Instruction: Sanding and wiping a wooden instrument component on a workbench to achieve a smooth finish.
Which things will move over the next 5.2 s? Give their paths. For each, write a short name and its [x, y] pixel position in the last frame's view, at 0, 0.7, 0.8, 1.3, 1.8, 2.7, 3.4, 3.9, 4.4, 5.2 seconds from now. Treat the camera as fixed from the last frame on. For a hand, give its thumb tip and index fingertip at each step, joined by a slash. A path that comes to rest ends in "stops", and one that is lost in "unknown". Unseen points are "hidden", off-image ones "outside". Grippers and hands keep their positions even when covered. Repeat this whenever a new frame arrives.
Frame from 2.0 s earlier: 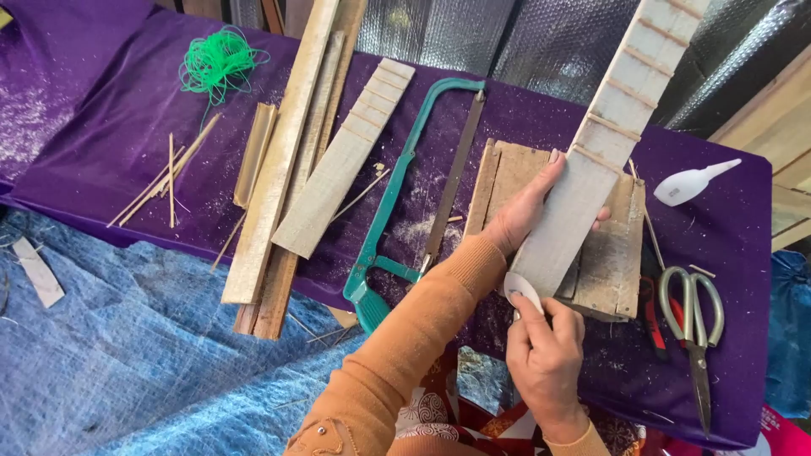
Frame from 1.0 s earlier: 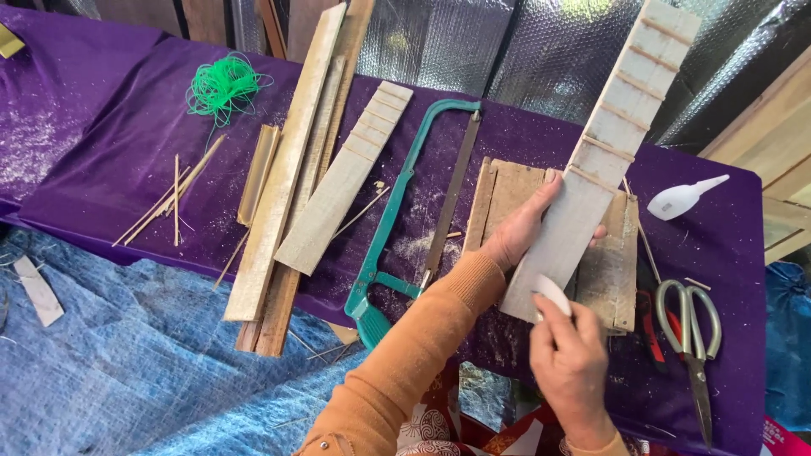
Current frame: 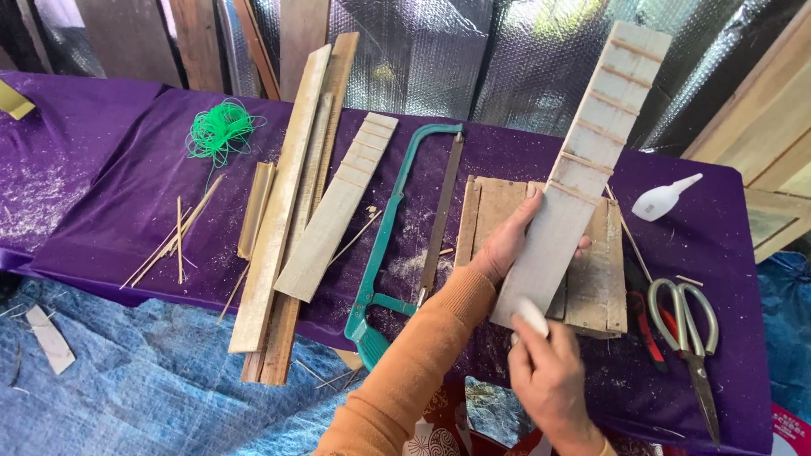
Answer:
wide wooden fretboard with raised frets: [582, 176] [590, 189] [590, 189] [599, 203] [602, 203] [601, 206] [597, 202] [596, 204] [601, 203] [592, 207]
folded piece of sandpaper: [531, 317] [604, 255] [583, 244] [621, 207] [649, 227] [601, 193] [624, 208] [618, 198] [650, 174] [641, 166]
left hand: [538, 192]/[585, 215] [545, 201]/[581, 222] [546, 199]/[579, 223] [558, 206]/[600, 243] [558, 209]/[601, 242] [559, 210]/[600, 239] [554, 209]/[594, 242] [549, 204]/[595, 243] [561, 207]/[602, 240] [556, 205]/[600, 245]
right hand: [517, 341]/[514, 317] [577, 275]/[583, 258] [564, 261]/[565, 238] [644, 227]/[618, 208] [664, 251]/[641, 229] [632, 221]/[591, 199] [653, 234]/[606, 210] [632, 219]/[597, 200] [654, 198]/[635, 175] [640, 187]/[617, 175]

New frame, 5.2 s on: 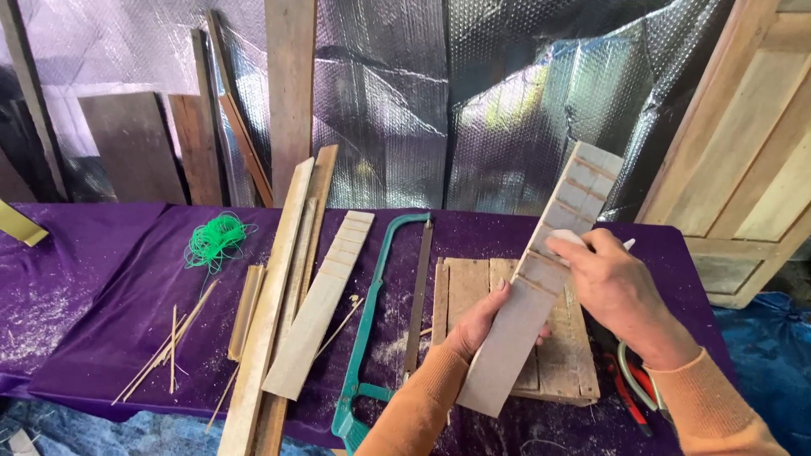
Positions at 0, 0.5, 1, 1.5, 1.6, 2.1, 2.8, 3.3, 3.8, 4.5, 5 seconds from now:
wide wooden fretboard with raised frets: [540, 276] [544, 274] [543, 273] [540, 276] [537, 272] [521, 265] [508, 299] [473, 346] [484, 358] [483, 364] [487, 364]
folded piece of sandpaper: [568, 239] [600, 231] [628, 248] [614, 240] [642, 250] [563, 367] [537, 422] outside [566, 394] [545, 326] [529, 324]
left hand: [507, 277]/[554, 309] [508, 284]/[551, 306] [509, 284]/[550, 303] [506, 282]/[550, 303] [502, 280]/[548, 301] [489, 270]/[540, 285] [459, 327]/[529, 333] [427, 305]/[482, 298] [465, 312]/[510, 312] [472, 318]/[513, 323] [476, 317]/[512, 328]
right hand: [571, 257]/[551, 248] [603, 250]/[584, 235] [631, 270]/[612, 254] [620, 263]/[598, 244] [639, 272]/[621, 253] [553, 381]/[557, 356] outside/[529, 400] outside/[507, 445] [542, 421]/[550, 400] [555, 356]/[524, 331] [535, 351]/[508, 328]

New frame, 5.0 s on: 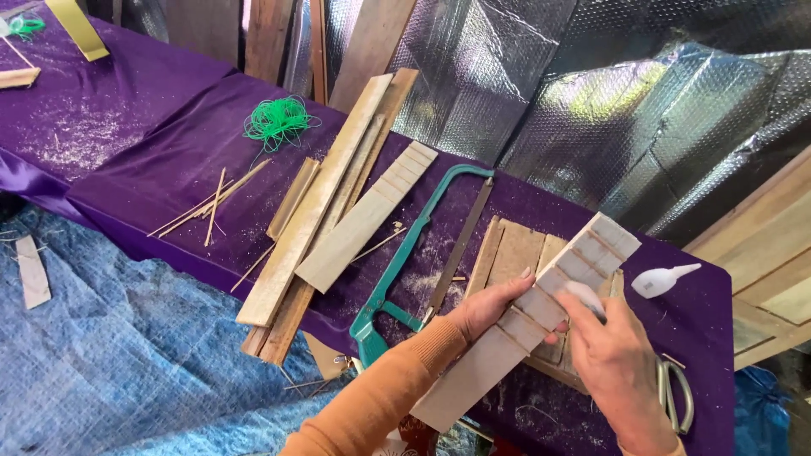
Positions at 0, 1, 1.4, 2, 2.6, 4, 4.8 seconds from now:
folded piece of sandpaper: [583, 298] [581, 262] [604, 270] [583, 269] [581, 266] [597, 273] [631, 300]
right hand: [578, 324]/[560, 295] [584, 280]/[565, 258] [606, 292]/[583, 267] [580, 291]/[563, 263] [576, 292]/[561, 262] [603, 290]/[580, 270] [633, 324]/[611, 299]

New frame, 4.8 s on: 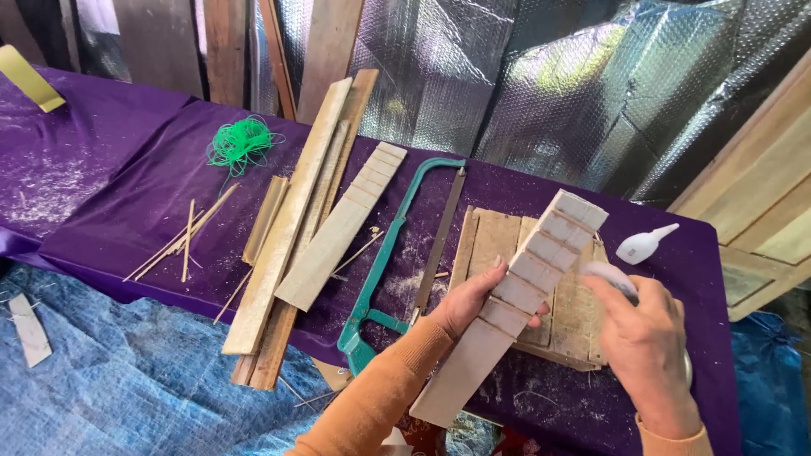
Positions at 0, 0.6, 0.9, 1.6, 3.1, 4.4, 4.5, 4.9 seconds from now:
folded piece of sandpaper: [610, 277] [594, 251] [590, 242] [572, 232] [590, 244] [627, 268] [601, 251] [636, 268]
left hand: [504, 260]/[549, 275] [506, 262]/[547, 279] [507, 258]/[552, 290] [507, 260]/[552, 292] [508, 266]/[549, 281] [510, 260]/[554, 292] [509, 263]/[551, 295] [511, 269]/[555, 280]
right hand: [615, 301]/[589, 279] [594, 270]/[574, 247] [589, 263]/[568, 247] [578, 250]/[555, 235] [593, 268]/[572, 243] [625, 285]/[606, 273] [598, 268]/[578, 260] [637, 289]/[616, 266]

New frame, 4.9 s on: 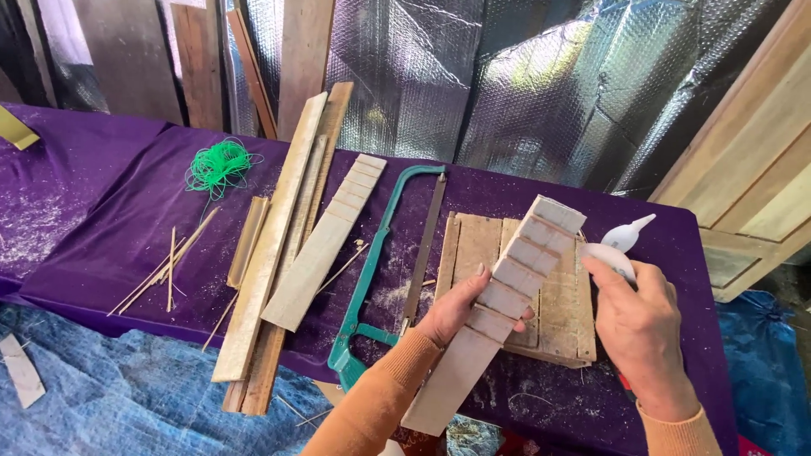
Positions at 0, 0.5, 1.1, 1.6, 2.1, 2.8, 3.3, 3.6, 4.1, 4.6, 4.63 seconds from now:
wide wooden fretboard with raised frets: [495, 314] [497, 315] [497, 316] [494, 320] [496, 317] [494, 316] [513, 279] stops
folded piece of sandpaper: [610, 260] [612, 266] [621, 253] [601, 229] [572, 200] [631, 288] [582, 339] [579, 353] [582, 358] [538, 300] [533, 297]
left hand: [487, 271]/[533, 278] [488, 271]/[534, 277] [489, 273]/[535, 280] [490, 274]/[534, 284] [491, 274]/[533, 281] [478, 254]/[530, 268] [501, 227]/[548, 242] [503, 231]/[548, 245] stops
right hand: [613, 280]/[590, 259] [611, 289]/[594, 268] [628, 278]/[602, 258] [612, 255]/[581, 236] [591, 227]/[560, 207] [611, 314]/[617, 292] [571, 373]/[575, 328] [567, 385]/[579, 332] [571, 363]/[581, 331] [538, 318]/[524, 301] [534, 315]/[520, 298]

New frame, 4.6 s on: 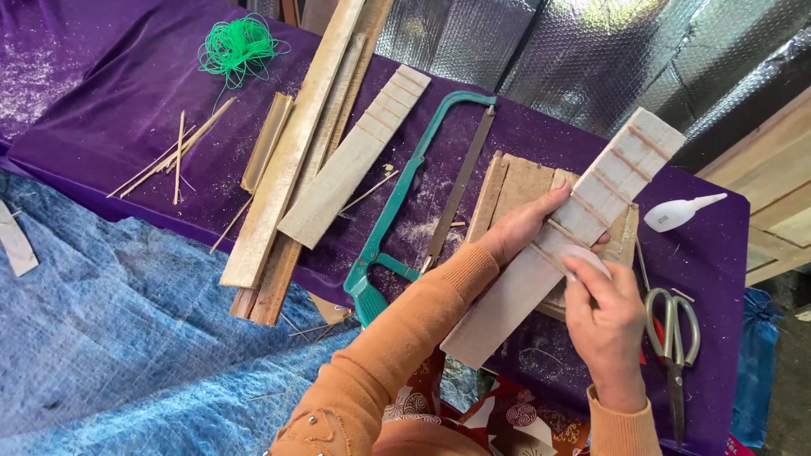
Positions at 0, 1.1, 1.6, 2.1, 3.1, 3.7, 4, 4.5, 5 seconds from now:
folded piece of sandpaper: [585, 261] [603, 275] [606, 277] [612, 283] [546, 273] [533, 283] [520, 288] [541, 277] [544, 271]
right hand: [580, 280]/[570, 260] [605, 288]/[589, 268] [607, 289]/[594, 268] [609, 295]/[599, 272] [543, 287]/[534, 265] [528, 297]/[519, 275] [514, 305]/[507, 282] [538, 294]/[526, 272] [542, 288]/[527, 267]

